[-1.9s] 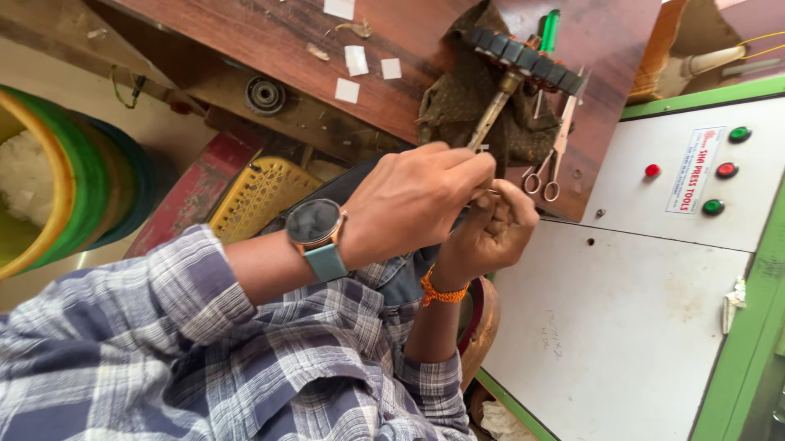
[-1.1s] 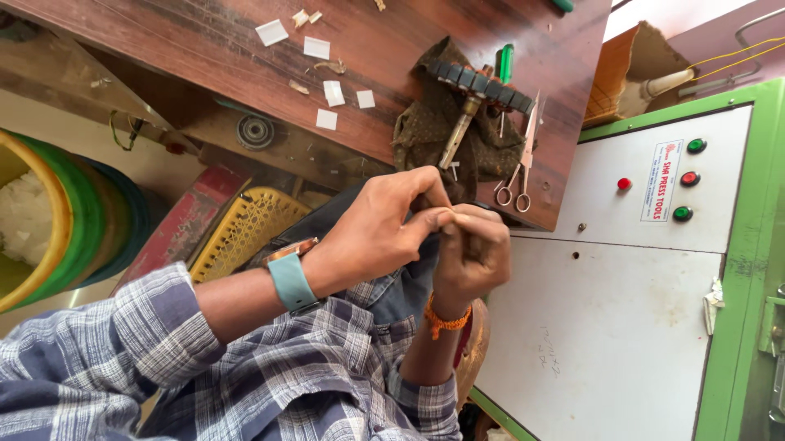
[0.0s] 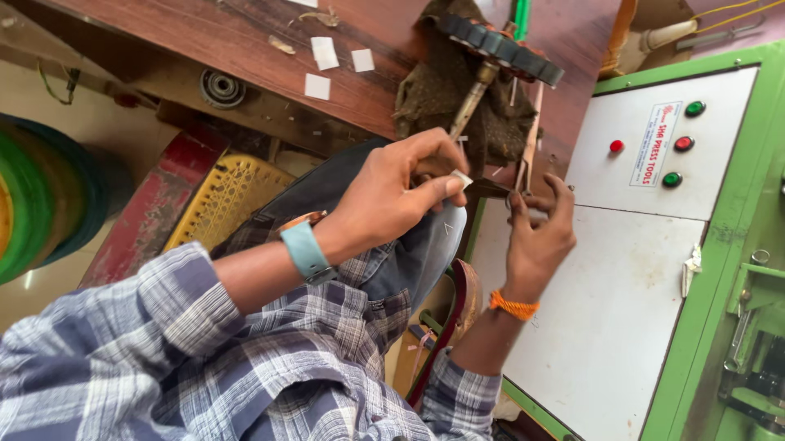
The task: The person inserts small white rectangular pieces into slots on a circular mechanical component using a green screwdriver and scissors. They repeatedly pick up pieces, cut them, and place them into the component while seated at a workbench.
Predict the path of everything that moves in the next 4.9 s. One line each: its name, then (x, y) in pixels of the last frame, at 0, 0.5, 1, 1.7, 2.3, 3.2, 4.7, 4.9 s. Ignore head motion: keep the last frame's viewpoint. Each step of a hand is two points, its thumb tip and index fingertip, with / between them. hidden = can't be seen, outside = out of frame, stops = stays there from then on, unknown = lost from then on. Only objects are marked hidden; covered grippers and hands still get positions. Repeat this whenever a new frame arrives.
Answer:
metal scissors: (529, 157) (520, 223) (482, 214) (480, 223) (477, 224) (590, 217) (557, 126) (557, 126)
small white rectangular piece: (461, 179) (493, 177) (496, 188) (499, 191) (496, 187) (479, 188) hidden (484, 240)
left hand: (460, 180)/(463, 174) (489, 174)/(491, 175) (494, 187)/(486, 187) (497, 192)/(486, 192) (493, 186)/(484, 194) (470, 178)/(477, 186) (486, 265)/(491, 248) (471, 246)/(470, 231)
right hand: (512, 196)/(546, 179) (467, 252)/(468, 213) (428, 293)/(436, 276) (429, 299)/(416, 249) (424, 294)/(418, 250) (537, 244)/(578, 221) (504, 254)/(498, 232) (486, 234)/(477, 224)

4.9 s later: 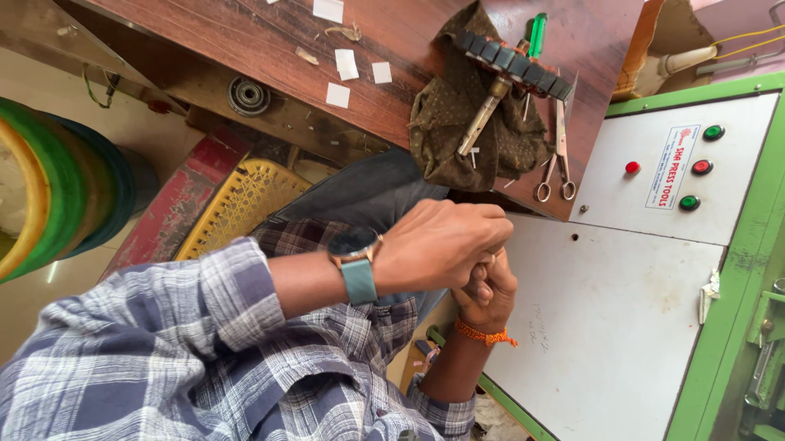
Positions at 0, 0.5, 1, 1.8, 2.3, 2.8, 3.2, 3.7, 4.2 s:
circular motor stator with shaft: (512, 67) (512, 67) (568, 49) (544, 62) (550, 73) (551, 75) (548, 86) (547, 84) (552, 111)
small white rectangular piece: (492, 257) (565, 177) (554, 120) (535, 120) (569, 98) (568, 100) (565, 104) (556, 108) (545, 134)
left hand: (479, 261)/(478, 246) (517, 103)/(582, 68) (537, 67)/(553, 29) (519, 79)/(548, 46) (525, 84)/(557, 52) (526, 89)/(557, 59) (537, 95)/(565, 64) (533, 103)/(532, 90) (525, 135)/(525, 109)
right hand: (494, 253)/(486, 242) (563, 176)/(578, 180) (561, 117)/(566, 122) (541, 109)/(553, 114) (575, 94)/(584, 92) (573, 107)/(586, 96) (573, 113)/(581, 111) (562, 112)/(576, 109) (546, 140)/(559, 138)

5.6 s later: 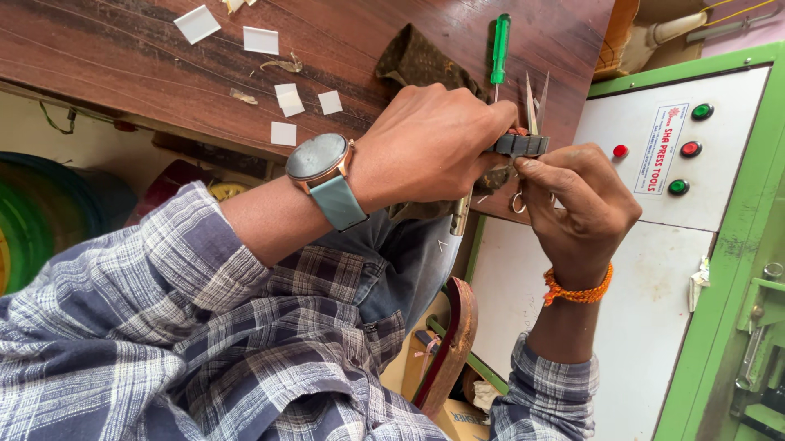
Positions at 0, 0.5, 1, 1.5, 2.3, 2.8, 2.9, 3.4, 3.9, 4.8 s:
circular motor stator with shaft: (508, 145) (498, 136) (509, 148) (506, 142) (514, 136) (503, 121) (504, 117) (508, 88) (516, 92) (509, 82)
small white rectangular piece: (514, 158) (519, 151) (516, 163) (519, 157) (524, 149) (517, 135) (516, 132) (520, 105) (524, 110) hidden
left hand: (492, 158)/(488, 132) (474, 148)/(482, 127) (493, 167)/(494, 138) (491, 157)/(486, 128) (502, 151)/(497, 121) (499, 143)/(497, 107) (497, 138)/(496, 103) (503, 119)/(506, 83) (511, 121)/(506, 83) (507, 113)/(523, 68)
right hand: (525, 168)/(526, 160) (520, 153)/(537, 154) (520, 163)/(531, 166) (523, 165)/(532, 162) (518, 149)/(523, 151) (525, 145)/(526, 139) (521, 145)/(520, 134) (525, 115)/(531, 106) (539, 129)/(528, 112) (534, 116)/(526, 101)

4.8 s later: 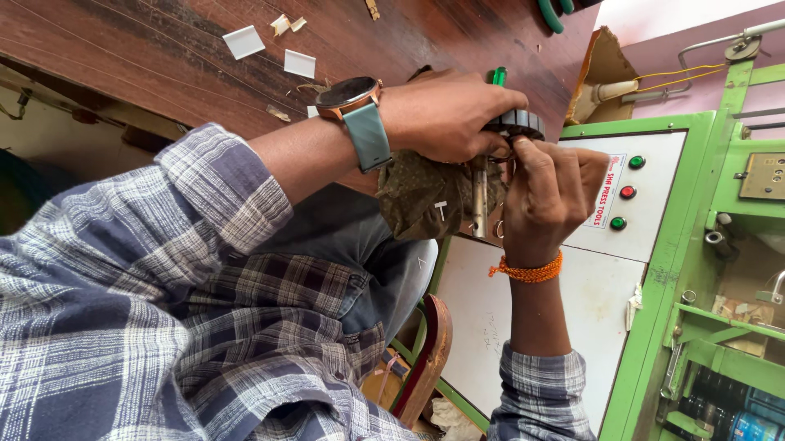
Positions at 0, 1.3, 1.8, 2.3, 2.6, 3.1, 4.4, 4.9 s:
circular motor stator with shaft: (505, 125) (466, 189) (459, 204) (453, 199) (458, 198) (478, 163) (465, 192) (482, 148)
left hand: (503, 151)/(517, 115) (458, 200)/(464, 165) (452, 211)/(455, 187) (442, 225)/(464, 209) (447, 224)/(457, 197) (485, 183)/(479, 146) (452, 199)/(476, 171) (460, 136)/(487, 121)
right hand: (525, 155)/(522, 143) (470, 205)/(491, 169) (465, 216)/(479, 193) (460, 222)/(477, 207) (462, 214)/(476, 206) (489, 171)/(499, 154) (471, 196)/(484, 176) (464, 425)/(388, 399)

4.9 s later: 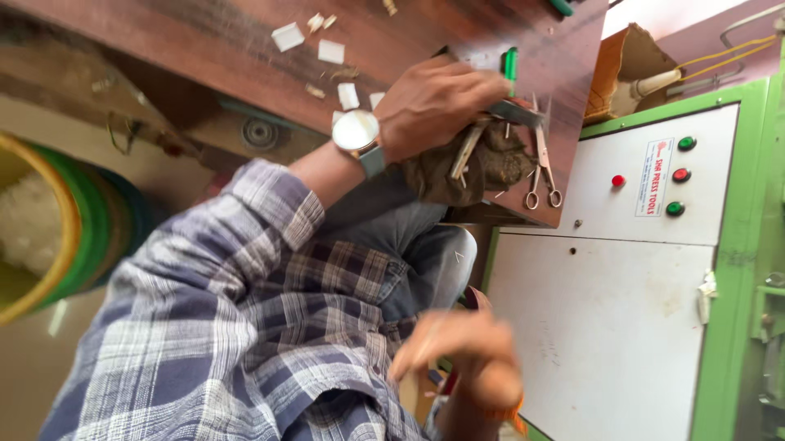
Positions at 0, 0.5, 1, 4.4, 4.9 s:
left hand: (481, 109)/(504, 89) (400, 191)/(413, 140) outside unknown
right hand: (499, 374)/(421, 354) (442, 392)/(390, 376) (395, 396)/(377, 346) unknown

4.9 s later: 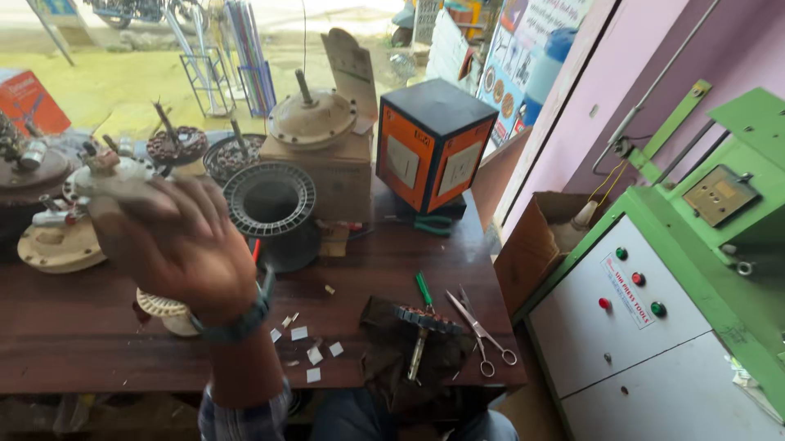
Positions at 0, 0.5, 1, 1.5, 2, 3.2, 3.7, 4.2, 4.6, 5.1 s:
metal scissors: (478, 332) (478, 332) (478, 332) (478, 332) (487, 336) (570, 400) (412, 437) outside outside (502, 321)
small white rectangular piece: (313, 375) (313, 375) (313, 375) (325, 388) (396, 395) (317, 318) stops
small white rectangular piece: (336, 349) (336, 349) (336, 349) (336, 349) (336, 349) (361, 380) (387, 393) (395, 406) (402, 401) (427, 431)
left hand: (102, 206)/(165, 203) (420, 410)/(432, 436) (323, 380)/(314, 374) (307, 404)/(317, 389) (386, 396)/(385, 378) (361, 382)/(364, 372) (389, 392)/(392, 388) (393, 401)/(396, 401) (400, 398)/(410, 402) (426, 429)/(433, 434)

